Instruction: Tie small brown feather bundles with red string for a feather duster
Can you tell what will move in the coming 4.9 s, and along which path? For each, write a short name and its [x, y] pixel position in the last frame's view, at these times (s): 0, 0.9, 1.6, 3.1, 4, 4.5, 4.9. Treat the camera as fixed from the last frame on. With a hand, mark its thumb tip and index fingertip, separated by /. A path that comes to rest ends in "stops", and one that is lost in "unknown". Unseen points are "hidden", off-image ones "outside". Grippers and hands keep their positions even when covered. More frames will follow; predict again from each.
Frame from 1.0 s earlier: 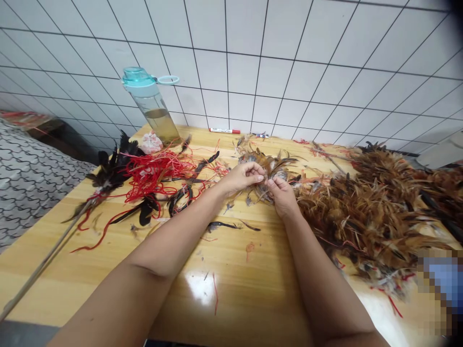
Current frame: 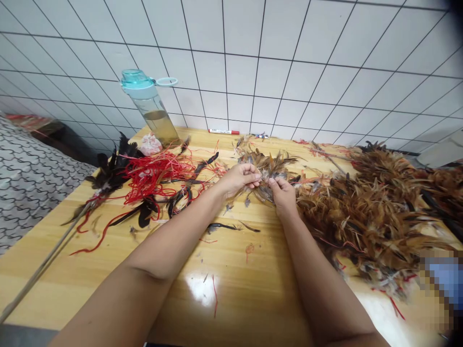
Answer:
small brown feather bundle: [272, 170] [267, 172] [265, 172] [256, 177] stops
left hand: [264, 177]/[258, 176] [265, 180]/[259, 177] [264, 181]/[255, 181] [245, 186]/[246, 189] [244, 181]/[247, 177] [252, 188]/[248, 193] [251, 185]/[247, 190]
right hand: [269, 178]/[266, 183] [262, 183]/[263, 191] [261, 183]/[267, 192] [256, 188]/[261, 197] [252, 189]/[257, 196] [254, 190]/[256, 197] [250, 190]/[248, 195]

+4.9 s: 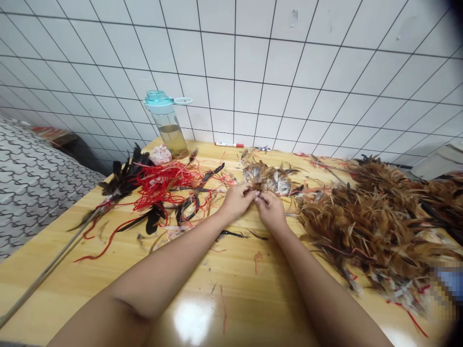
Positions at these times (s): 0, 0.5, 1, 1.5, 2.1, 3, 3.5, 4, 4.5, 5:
small brown feather bundle: [260, 185] [252, 181] [255, 182] [257, 182] [259, 183] [270, 181] [276, 180] [273, 181] [274, 181] [269, 181]
left hand: [258, 192]/[254, 197] [254, 183]/[247, 190] [257, 185]/[249, 192] [259, 191]/[253, 196] [262, 194]/[260, 194] [248, 200]/[243, 202] [241, 201]/[240, 203] [252, 201]/[245, 201] [239, 202]/[234, 202] [248, 190]/[244, 188]

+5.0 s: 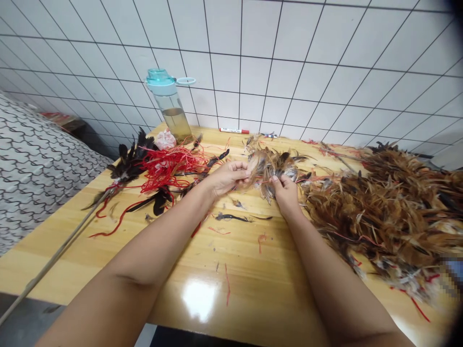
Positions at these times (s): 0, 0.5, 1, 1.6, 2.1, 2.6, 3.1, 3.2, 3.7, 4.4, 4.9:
small brown feather bundle: [276, 168] [269, 169] [264, 171] [262, 172] [268, 169] [273, 166] [268, 167] [267, 167] [263, 170] [262, 173] [272, 168]
left hand: [253, 175]/[249, 173] [259, 180]/[256, 180] [259, 182]/[254, 182] [263, 182]/[255, 183] [248, 189]/[246, 186] [243, 191]/[241, 193] [259, 175]/[254, 173] [260, 177]/[256, 177] [261, 179]/[257, 179] [265, 185]/[257, 183] [262, 178]/[258, 183]
right hand: [273, 177]/[272, 184] [266, 179]/[264, 185] [263, 181]/[272, 192] [258, 185]/[257, 190] unknown

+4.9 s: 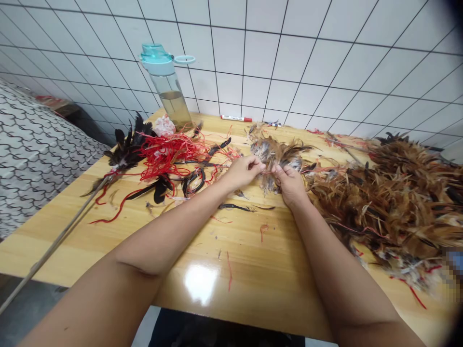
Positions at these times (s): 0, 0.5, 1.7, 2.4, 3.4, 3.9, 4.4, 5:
left hand: [266, 168]/[261, 172] [264, 186]/[263, 177] [260, 171]/[258, 166] [263, 173]/[262, 172] [269, 172]/[263, 169] [259, 170]/[258, 171] [254, 178]/[252, 179] [255, 179]/[250, 178]

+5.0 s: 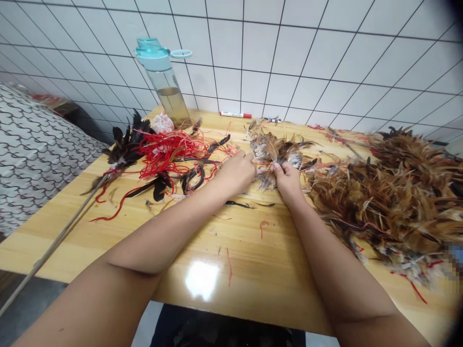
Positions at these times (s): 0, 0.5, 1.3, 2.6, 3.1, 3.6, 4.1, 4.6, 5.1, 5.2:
small brown feather bundle: [276, 154] [276, 154] [268, 157] [279, 155] [275, 153] [269, 157] stops
left hand: [254, 175]/[250, 175] [251, 171]/[250, 173] [263, 169]/[257, 169] [255, 180]/[254, 183] [262, 161]/[257, 162] [263, 168]/[259, 169] [265, 169]/[258, 167] [264, 170]/[262, 171] [266, 169]/[260, 176] [266, 167]/[259, 172]
right hand: [274, 164]/[272, 171] [274, 164]/[272, 171] [265, 169]/[274, 179] [275, 163]/[271, 168] [274, 164]/[272, 169] [267, 169]/[274, 178] [264, 169]/[269, 177] [263, 172]/[264, 178] [267, 172]/[263, 178] [263, 172]/[260, 178]

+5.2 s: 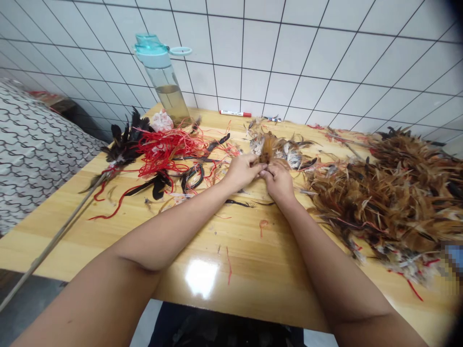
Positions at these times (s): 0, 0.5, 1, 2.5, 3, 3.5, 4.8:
small brown feather bundle: [267, 154] [261, 154] [267, 155] [259, 155] [267, 156] [289, 151] [273, 154]
left hand: [265, 165]/[258, 171] [265, 162]/[256, 167] [267, 165]/[264, 166] [264, 168]/[256, 170] [269, 169]/[265, 166] [263, 193]/[263, 191] [265, 164]/[266, 157]
right hand: [262, 171]/[260, 177] [263, 169]/[261, 170] [265, 168]/[268, 175] [256, 173]/[257, 178] [267, 168]/[268, 175] [284, 159]/[281, 167] [269, 167]/[268, 175]

